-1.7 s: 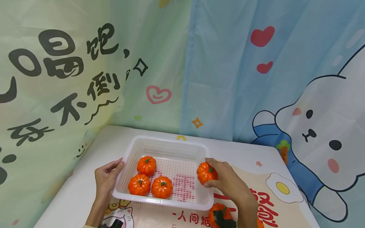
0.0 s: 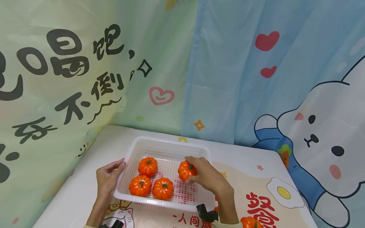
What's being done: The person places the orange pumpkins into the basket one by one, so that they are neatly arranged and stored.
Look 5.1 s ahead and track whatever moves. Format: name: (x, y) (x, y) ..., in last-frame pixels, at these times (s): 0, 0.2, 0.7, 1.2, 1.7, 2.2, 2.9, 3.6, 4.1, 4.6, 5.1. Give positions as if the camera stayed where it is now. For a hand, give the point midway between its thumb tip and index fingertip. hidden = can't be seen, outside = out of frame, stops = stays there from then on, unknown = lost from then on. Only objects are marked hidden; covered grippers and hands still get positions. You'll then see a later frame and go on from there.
small orange pumpkin: (188, 172) (187, 171) (183, 170) (178, 167) (174, 165) (170, 166) (168, 168) stops
right hand: (189, 169) (189, 168) (185, 167) (180, 165) (176, 164) (173, 163) (171, 165) (169, 164) (172, 163) (177, 160) (186, 161)

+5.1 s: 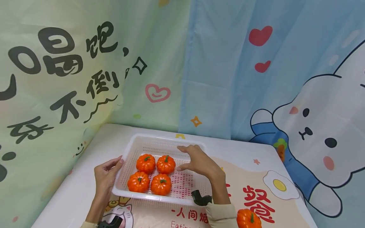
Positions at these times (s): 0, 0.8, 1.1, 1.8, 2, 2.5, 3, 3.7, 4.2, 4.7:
right hand: (182, 157) (208, 164) (215, 168) (220, 180) (220, 185) (219, 199) (219, 208) (219, 209) (220, 207) (221, 204)

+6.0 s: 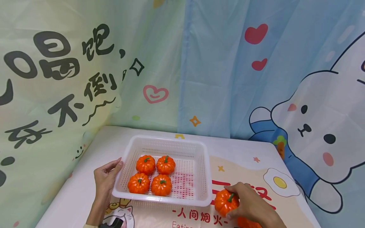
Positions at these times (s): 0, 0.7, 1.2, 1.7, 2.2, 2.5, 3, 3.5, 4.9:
small orange pumpkin: (226, 203) (228, 200) (227, 198) (225, 195) (224, 194) (223, 192) (218, 190) (214, 189) (199, 182)
right hand: (226, 199) (229, 197) (228, 195) (226, 192) (225, 190) (224, 189) (219, 187) (215, 185) (200, 179)

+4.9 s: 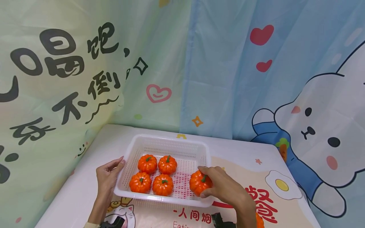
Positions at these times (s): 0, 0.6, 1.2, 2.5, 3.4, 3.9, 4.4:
small orange pumpkin: (201, 183) (194, 184) (190, 187) (185, 188) stops
right hand: (201, 180) (196, 182) (191, 184) (188, 185) (188, 184) (191, 181) (200, 180)

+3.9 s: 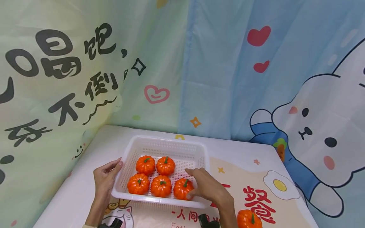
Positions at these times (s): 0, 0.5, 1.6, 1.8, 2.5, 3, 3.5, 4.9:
small orange pumpkin: (249, 221) (249, 221) (249, 221) (249, 221) (249, 221) (249, 222) (249, 221) (243, 209)
right hand: (190, 182) (198, 181) (237, 188) (243, 193) (250, 211) (247, 216) (246, 215) (242, 205)

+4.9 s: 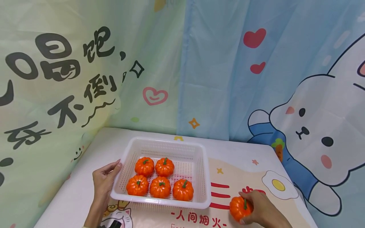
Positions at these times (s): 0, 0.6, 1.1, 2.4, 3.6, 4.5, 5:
small orange pumpkin: (241, 208) (239, 202) (236, 198) (231, 194) (223, 186) (211, 176) (201, 172)
right hand: (241, 205) (238, 198) (235, 194) (230, 189) (223, 182) (211, 174) (203, 169)

